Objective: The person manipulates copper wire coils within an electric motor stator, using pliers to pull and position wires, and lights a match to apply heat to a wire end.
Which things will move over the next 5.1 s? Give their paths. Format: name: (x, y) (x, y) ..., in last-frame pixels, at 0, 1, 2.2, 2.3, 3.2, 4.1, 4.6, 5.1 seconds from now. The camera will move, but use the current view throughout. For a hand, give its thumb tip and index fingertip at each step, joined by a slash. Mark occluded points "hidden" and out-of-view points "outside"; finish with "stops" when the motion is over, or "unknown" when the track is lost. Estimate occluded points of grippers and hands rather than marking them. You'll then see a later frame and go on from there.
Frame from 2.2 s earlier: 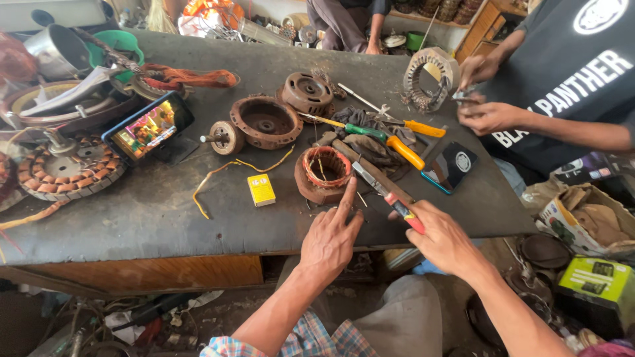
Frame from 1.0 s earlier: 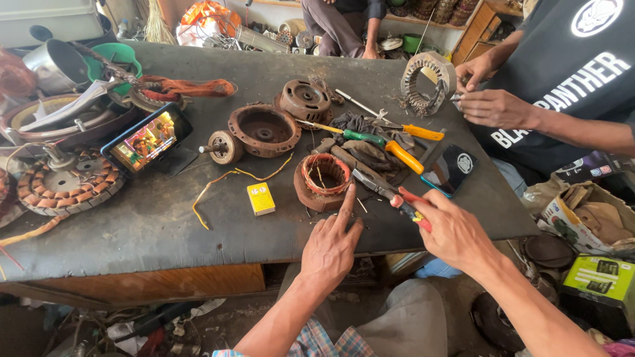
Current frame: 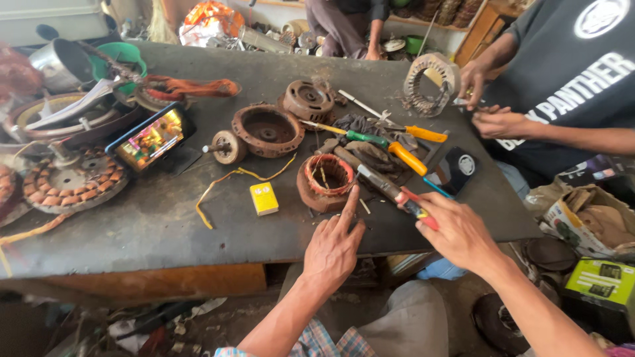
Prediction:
red-handled pliers: (399, 195) (373, 222) (377, 198) (378, 198) (376, 211) (372, 214) (393, 230) (417, 186)
left hand: (354, 238)/(357, 228) (354, 247)/(359, 223) (353, 248)/(358, 237) (352, 247)/(357, 223) (353, 249)/(356, 236) (358, 251)/(354, 239) (349, 244)/(354, 236) (349, 242)/(352, 237)
right hand: (422, 225)/(410, 198) (385, 265)/(368, 242) (395, 237)/(356, 204) (392, 237)/(364, 209) (382, 239)/(356, 225) (374, 246)/(362, 237) (415, 260)/(380, 238) (411, 195)/(416, 168)

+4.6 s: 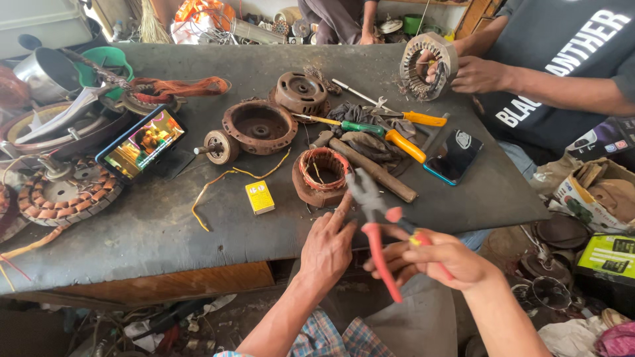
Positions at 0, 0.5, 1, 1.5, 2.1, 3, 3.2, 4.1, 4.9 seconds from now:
red-handled pliers: (384, 222) (407, 176) hidden hidden (454, 212) stops
left hand: (345, 238)/(350, 229) (345, 236)/(349, 231) (347, 236)/(352, 227) (348, 235)/(350, 229) (359, 209)/(360, 171) (354, 187)/(356, 163) (352, 188)/(354, 165) (355, 192)/(339, 148) (360, 186)/(339, 140)
right hand: (409, 251)/(375, 230) (404, 185)/(408, 157) (359, 172)/(362, 163) (369, 161)/(365, 163) (368, 166)/(369, 160) (369, 169)/(372, 162) (373, 166)/(379, 167) (364, 171)/(368, 166) (362, 166)/(362, 158)

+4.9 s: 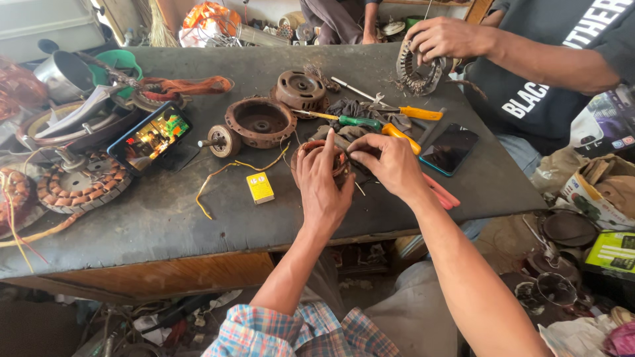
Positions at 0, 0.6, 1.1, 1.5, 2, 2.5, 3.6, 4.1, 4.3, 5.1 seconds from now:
yellow and red matchbox: (260, 187) (260, 187) (260, 187) (260, 187) (258, 183) (271, 200) (287, 220) (297, 225) (303, 227) (293, 207)
left hand: (351, 174)/(329, 130) (340, 201)/(341, 170) (306, 177)/(304, 154) (271, 194)/(258, 167) (268, 195)/(257, 175) (254, 202)/(274, 178) (273, 220)/(288, 200) (287, 221)/(301, 206) (292, 223)/(307, 206) (293, 198)/(296, 174)
right hand: (353, 156)/(354, 148) (355, 151)/(353, 150) (352, 151)/(350, 151) (365, 173)/(360, 167) (366, 178)/(361, 172) (361, 174)/(356, 168) (332, 208)/(326, 200) (318, 220)/(316, 212) (323, 218)/(326, 210) (365, 157)/(362, 149)

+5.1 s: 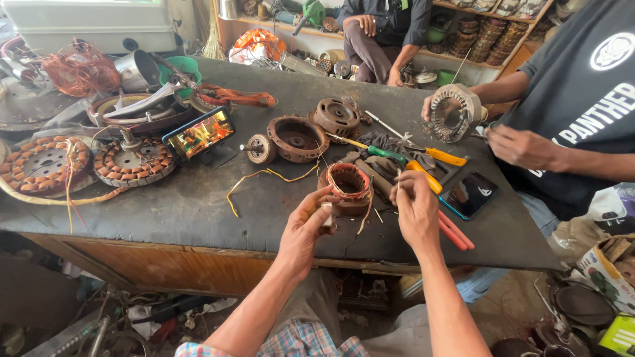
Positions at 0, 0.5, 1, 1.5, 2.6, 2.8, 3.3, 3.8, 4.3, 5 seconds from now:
yellow and red matchbox: (326, 216) (324, 214) (321, 215) (330, 217) (368, 207) (368, 210) (365, 211) (368, 211) (360, 190) (348, 180)
matchstick: (399, 177) (374, 163) (387, 174) (410, 190) (407, 204) (393, 210) (401, 202) (401, 193) (398, 186) (390, 183)
left hand: (327, 208)/(331, 188) (319, 204)/(331, 189) (312, 200)/(328, 190) (327, 211)/(327, 191) (367, 226)/(354, 165) (369, 227)/(349, 164) (366, 226)/(345, 161) (366, 225)/(344, 160) (355, 191)/(342, 141) (334, 177)/(329, 142)
right hand: (398, 184)/(396, 176) (372, 184)/(374, 176) (376, 187)/(380, 184) (403, 198)/(399, 195) (405, 210)/(417, 193) (400, 211)/(400, 203) (408, 200)/(408, 192) (415, 197)/(416, 190) (409, 189)/(409, 183) (402, 185)/(402, 178)

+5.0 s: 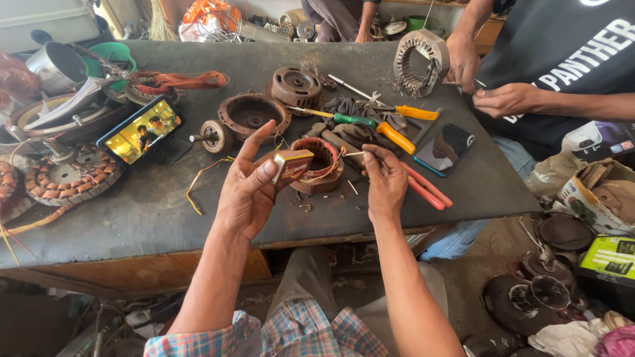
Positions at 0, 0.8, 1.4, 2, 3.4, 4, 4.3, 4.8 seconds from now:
left hand: (275, 164)/(273, 122) (268, 161)/(272, 121) (266, 157)/(272, 120) (265, 157)/(271, 119) (261, 152)/(270, 117) stops

